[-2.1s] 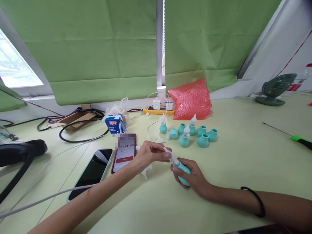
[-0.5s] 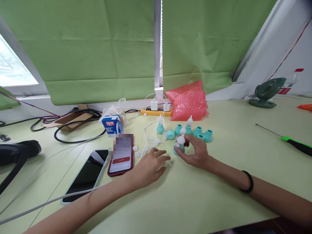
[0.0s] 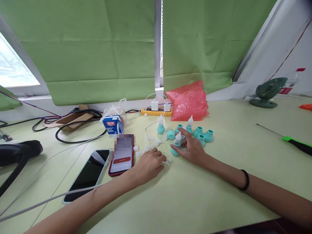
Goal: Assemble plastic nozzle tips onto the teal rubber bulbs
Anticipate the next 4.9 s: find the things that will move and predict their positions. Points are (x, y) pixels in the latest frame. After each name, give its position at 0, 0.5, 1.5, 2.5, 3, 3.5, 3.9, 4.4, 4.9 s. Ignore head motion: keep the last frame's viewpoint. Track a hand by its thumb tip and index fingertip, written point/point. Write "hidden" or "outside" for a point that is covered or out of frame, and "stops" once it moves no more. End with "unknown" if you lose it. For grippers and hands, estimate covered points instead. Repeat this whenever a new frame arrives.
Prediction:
left hand: (164, 166)/(165, 163) (153, 150)/(156, 143) (158, 158)/(160, 151) (168, 179)/(173, 179) (164, 176)/(168, 180) (165, 181)/(173, 186) (166, 177)/(169, 184) (163, 175)/(166, 183) (162, 175)/(165, 182)
right hand: (174, 145)/(178, 130) (175, 159)/(176, 161) (173, 166)/(170, 163) (173, 169)/(172, 167) (172, 168)/(170, 169) (171, 171)/(168, 170) (174, 172)/(169, 171) stops

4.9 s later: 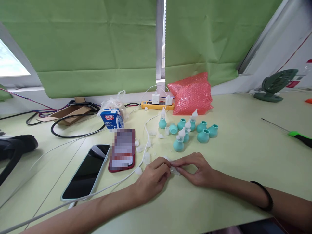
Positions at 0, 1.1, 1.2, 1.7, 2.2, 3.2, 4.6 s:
left hand: (166, 172)/(169, 180) (168, 172)/(172, 173) (168, 172)/(175, 168) (169, 174)/(174, 169) (170, 174)/(176, 167) (171, 174)/(177, 167) (167, 170)/(174, 163)
right hand: (179, 169)/(173, 167) (177, 174)/(173, 167) (177, 173)/(174, 167) (176, 176)/(175, 168) (178, 175)/(173, 166) (177, 174)/(175, 169) (207, 133)/(206, 125)

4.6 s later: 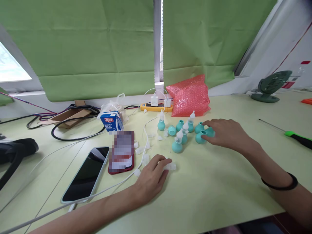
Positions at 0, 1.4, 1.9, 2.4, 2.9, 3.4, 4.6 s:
teal rubber bulb: (201, 137) (188, 167) (186, 170) (192, 184) (193, 169) (191, 166) (205, 153)
clear plastic nozzle connector: (171, 166) (175, 167) (174, 171) (180, 192) (180, 170) (178, 163) (196, 155)
white pointed nozzle tip: hidden hidden (167, 160) (167, 160) (167, 159) (168, 159) (188, 153)
left hand: (165, 171)/(172, 164) (175, 170)/(176, 167) (172, 177)/(179, 171) (180, 199)/(186, 179) (163, 165)/(168, 164) (171, 164)/(169, 158) (165, 166)/(167, 155)
right hand: (204, 134)/(203, 126) (186, 166)/(182, 165) (183, 175)/(182, 175) (193, 204)/(186, 200) (186, 182)/(179, 179) (179, 169)/(177, 166) (197, 162)/(190, 154)

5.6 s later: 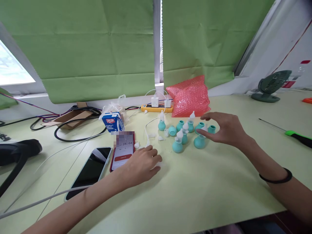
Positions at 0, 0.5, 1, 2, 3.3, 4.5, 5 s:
left hand: (158, 167)/(158, 165) (154, 163)/(156, 152) (150, 168)/(151, 158) (167, 175)/(169, 164) (169, 173)/(167, 165) (153, 142)/(155, 139) (171, 133)/(169, 127)
right hand: (200, 131)/(203, 122) (173, 163)/(169, 154) (174, 159)/(171, 151) (174, 167)/(172, 167) (173, 174)/(168, 170) (174, 171)/(168, 167) (173, 175)/(167, 169)

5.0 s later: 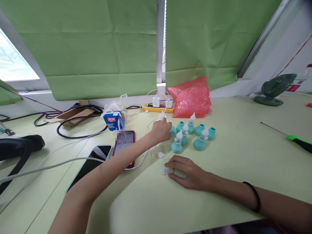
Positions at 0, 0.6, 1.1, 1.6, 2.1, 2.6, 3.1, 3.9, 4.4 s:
teal rubber bulb: (173, 131) (169, 121) (158, 165) (155, 168) (156, 172) (157, 174) (157, 177) (151, 173) (149, 169)
clear plastic nozzle connector: (167, 171) (170, 167) (176, 163) (173, 168) (171, 171) (171, 174) (172, 174) (167, 168) (164, 164)
white pointed nozzle tip: (161, 155) (161, 155) (161, 155) (161, 155) (161, 155) (161, 155) (161, 155) (161, 155) (174, 163)
left hand: (171, 133)/(170, 128) (167, 129)/(169, 119) (151, 175)/(163, 163) (167, 175)/(163, 167) (167, 179)/(164, 170) (168, 181)/(165, 172) (167, 183)/(166, 171) (163, 176)/(159, 167) (161, 172)/(158, 165)
right hand: (172, 175)/(165, 169) (175, 171)/(171, 166) (180, 169)/(177, 161) (177, 173)/(173, 166) (178, 174)/(171, 170) (176, 178)/(169, 175) (172, 183)/(167, 173) (169, 154)/(162, 146) (171, 167)/(170, 164)

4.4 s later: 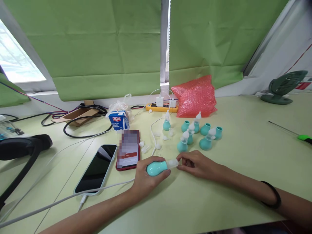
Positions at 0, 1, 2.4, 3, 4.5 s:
teal rubber bulb: (156, 168) (160, 171) (182, 115) (174, 123) (173, 125)
clear plastic nozzle connector: (172, 163) (177, 169) (184, 108) (175, 117) (174, 118)
white pointed nozzle tip: (181, 162) (184, 168) (186, 103) (176, 111) (175, 113)
left hand: (169, 171)/(166, 164) (173, 177)/(170, 169) (168, 169)/(171, 157) (169, 171)/(173, 161) (163, 161)/(161, 158)
right hand: (179, 166)/(177, 163) (188, 173)/(183, 170) (185, 99)/(186, 104) (173, 110)/(176, 109) (159, 149)/(157, 149)

